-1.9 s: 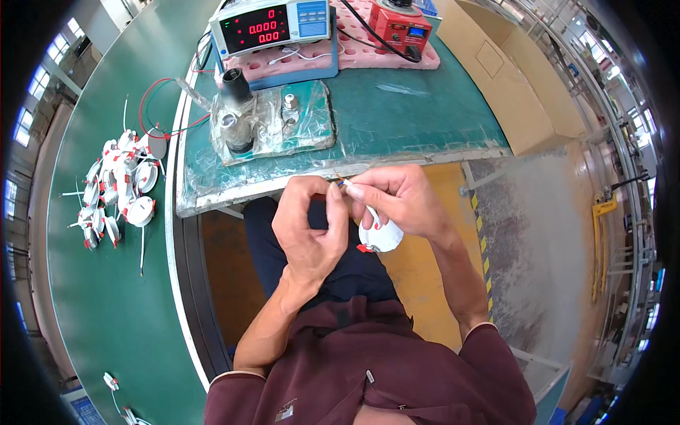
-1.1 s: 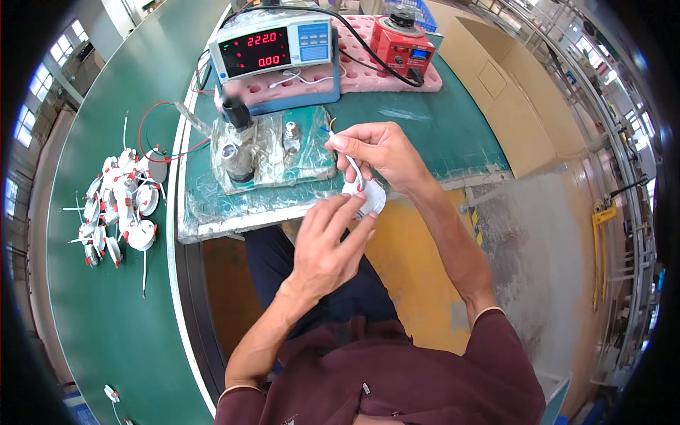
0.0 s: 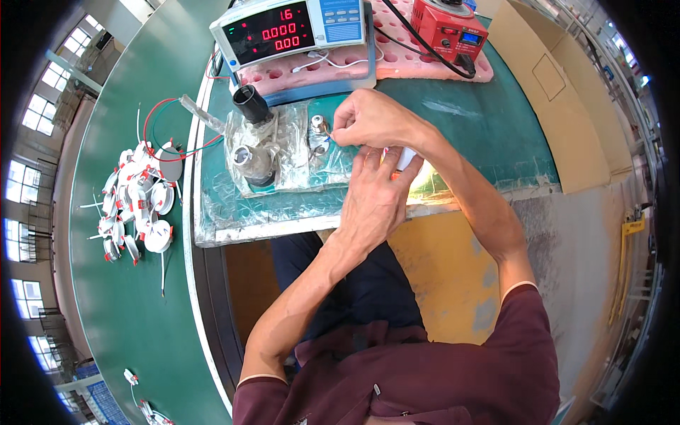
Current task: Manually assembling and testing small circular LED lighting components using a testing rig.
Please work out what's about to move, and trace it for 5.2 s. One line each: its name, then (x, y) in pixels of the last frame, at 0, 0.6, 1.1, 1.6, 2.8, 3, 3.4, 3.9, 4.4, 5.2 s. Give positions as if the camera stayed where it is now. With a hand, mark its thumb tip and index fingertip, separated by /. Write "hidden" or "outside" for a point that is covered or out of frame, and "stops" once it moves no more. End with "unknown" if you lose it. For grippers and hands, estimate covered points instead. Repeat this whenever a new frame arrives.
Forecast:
white round LED downlight with red clips: (402, 159) (401, 160) (398, 159) (398, 160) (399, 156) (398, 156) (399, 153) (182, 287) hidden hidden
white round LED downlight with red clips: (158, 236) (158, 236) (158, 236) (158, 236) (158, 236) (158, 236) (158, 236) (158, 236) (158, 236) (290, 255)
left hand: (402, 187)/(420, 157) (396, 177)/(414, 151) (400, 176)/(408, 160) (393, 179)/(412, 152) (393, 175)/(413, 153) (393, 175)/(412, 152) (396, 172)/(416, 149) (194, 307)/(182, 291) (177, 300)/(160, 290) (165, 292)/(157, 269)
right hand: (341, 138)/(348, 138) (339, 138)/(345, 136) (339, 139)/(347, 138) (340, 139)/(347, 138) (338, 137)/(346, 136) (337, 137)/(344, 135) (338, 134)/(345, 133) (333, 137)/(343, 141) (194, 276)/(184, 276) (216, 220)/(219, 220)

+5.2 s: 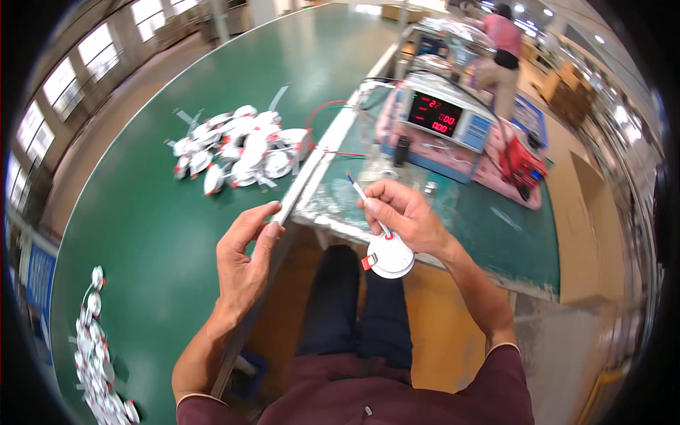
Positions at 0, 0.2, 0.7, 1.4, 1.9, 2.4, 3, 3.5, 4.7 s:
white round LED downlight with red clips: (390, 256) (440, 259) (466, 247) (472, 252) (464, 252) (466, 242) (468, 237) stops
left hand: (273, 226)/(277, 206) (403, 205)/(404, 196) (450, 192)/(446, 200) (453, 203)/(446, 196) (450, 259)/(470, 246) (470, 256)/(481, 244) (460, 248)/(482, 234) stops
right hand: (371, 201)/(363, 204) (432, 227)/(427, 229) (458, 212)/(451, 214) (456, 215)/(450, 218) (456, 206)/(448, 208) (436, 208)/(436, 213) (437, 204)/(439, 208) stops

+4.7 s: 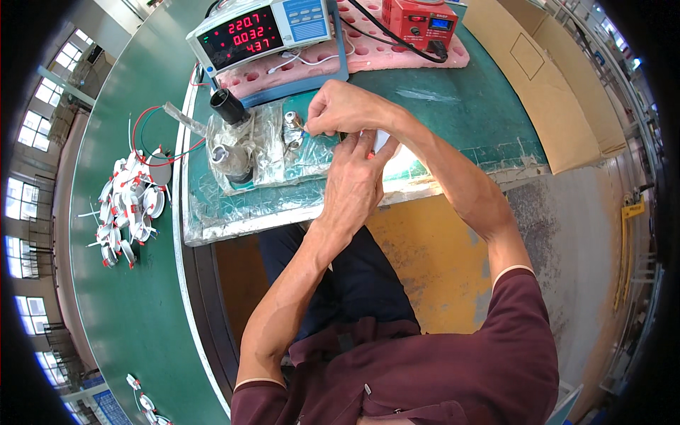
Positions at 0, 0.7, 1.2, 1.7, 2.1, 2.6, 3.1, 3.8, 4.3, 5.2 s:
white round LED downlight with red clips: (379, 145) (379, 141) (193, 272) hidden hidden hidden hidden hidden hidden hidden
white round LED downlight with red clips: hidden hidden (105, 260) (105, 260) (105, 260) (137, 273) (147, 322) (211, 347) (385, 222) (374, 205)
white round LED downlight with red clips: hidden hidden (112, 245) (112, 245) (112, 245) (144, 248) (153, 309) stops
pile of white LED downlights: (131, 205) (131, 205) (131, 205) (131, 205) (159, 178) (153, 191) (138, 203) stops
left hand: (376, 161)/(395, 136) (374, 162)/(394, 138) (206, 297)/(194, 276) (128, 295)/(115, 292) (93, 212)/(98, 208) (116, 222)/(120, 215) (117, 300)/(142, 300) (225, 272)/(249, 280) (327, 128)/(324, 145) (296, 142)/(304, 146)
right hand: (315, 131)/(323, 133) (315, 128)/(326, 131) (306, 130)/(312, 139) (294, 212)/(297, 213) (322, 301)/(321, 297) (215, 279)/(211, 269) (168, 311)/(159, 295) (201, 292)/(183, 284) (345, 148)/(340, 149) (327, 154)/(323, 158)

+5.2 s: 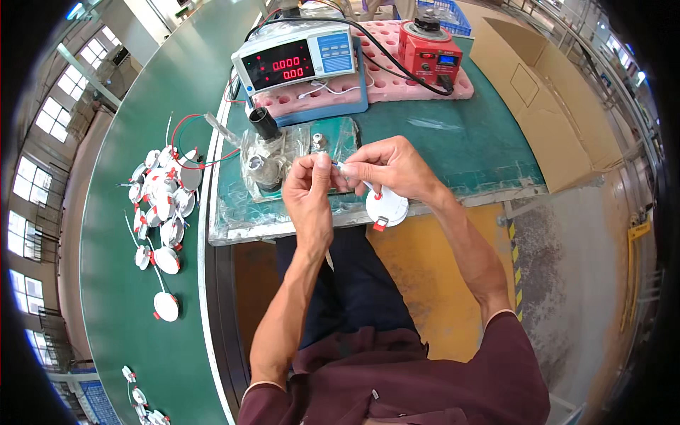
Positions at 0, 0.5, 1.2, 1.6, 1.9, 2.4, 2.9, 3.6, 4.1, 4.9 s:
white round LED downlight with red clips: (387, 205) (402, 201) (392, 202) (397, 199) (399, 202) (395, 181) (397, 171) (393, 170) (394, 170) (393, 179)
left hand: (323, 158)/(329, 162) (325, 166)/(326, 158) (328, 165)/(329, 160) (341, 166)/(340, 147) (382, 220)/(389, 200) (405, 197)/(413, 178) (400, 186)/(409, 162) (396, 188)/(408, 163) (395, 186)/(405, 167) (388, 206)/(397, 179)
right hand: (348, 170)/(344, 174) (350, 166)/(352, 175) (345, 163)/(344, 170) (348, 158)/(346, 165) (356, 154)/(349, 158) (343, 149)/(349, 158) (342, 151)/(351, 157) (340, 153)/(349, 159) (338, 153)/(348, 159) (336, 148)/(349, 158)

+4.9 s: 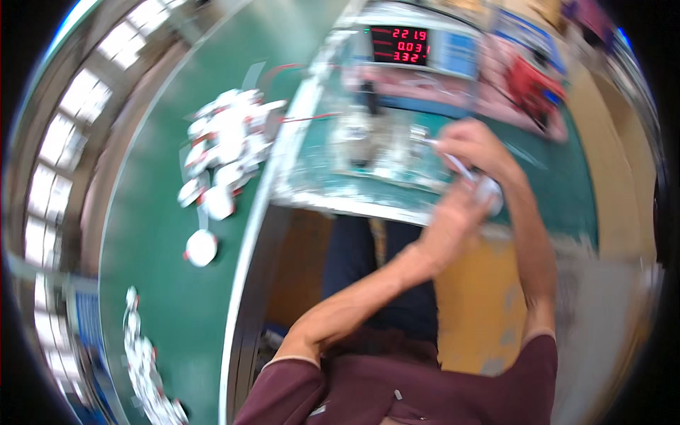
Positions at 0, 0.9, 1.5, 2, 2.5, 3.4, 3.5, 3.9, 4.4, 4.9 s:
white round LED downlight with red clips: (201, 248) (210, 250) (456, 203) (468, 189) (474, 194) (485, 195) (483, 195) (484, 186) (487, 192) (510, 310)
left hand: (468, 218)/(486, 195) (215, 240)/(196, 229) (426, 226)/(435, 236) (415, 129)/(412, 129) (423, 135)/(425, 121) (478, 214)/(494, 194) (474, 213)/(493, 196) (477, 206)/(493, 188) (475, 209)/(491, 195) (469, 215)/(454, 219)
right hand: (438, 145)/(446, 159) (460, 157)/(458, 170) (451, 150)/(437, 149) (436, 146)/(434, 156) (436, 147)/(436, 159) (436, 153)/(442, 161) (436, 153)/(444, 161) (437, 151)/(448, 158) (441, 149)/(447, 155) (492, 256)/(494, 261)

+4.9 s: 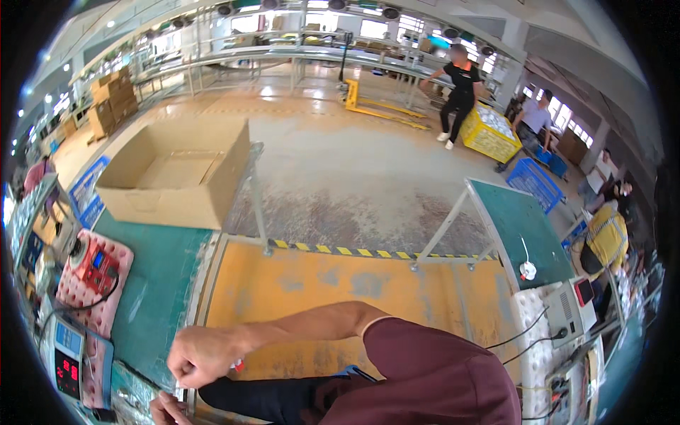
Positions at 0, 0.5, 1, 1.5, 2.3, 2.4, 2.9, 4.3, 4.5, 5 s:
white round LED downlight with red clips: (234, 364) (270, 329) (285, 372) (279, 386) (269, 404) (263, 404) (274, 390) (164, 367) (164, 366) (155, 350)
left hand: (163, 395)/(173, 400) (207, 385)/(227, 393) (213, 393)/(236, 398) (206, 385)/(222, 391) (210, 424)/(231, 424) (216, 424)/(227, 422) (285, 393)/(269, 387) (176, 375)/(161, 367) (176, 373)/(161, 365) (165, 357)/(150, 346)
right hand: (186, 385)/(193, 381) (234, 387)/(240, 382) (241, 391)/(246, 387) (230, 393)/(234, 390) (227, 416)/(238, 420) (220, 408)/(228, 413) (230, 380)/(229, 388) (120, 362)/(128, 364) (121, 360)/(133, 361) (112, 333)/(131, 330)

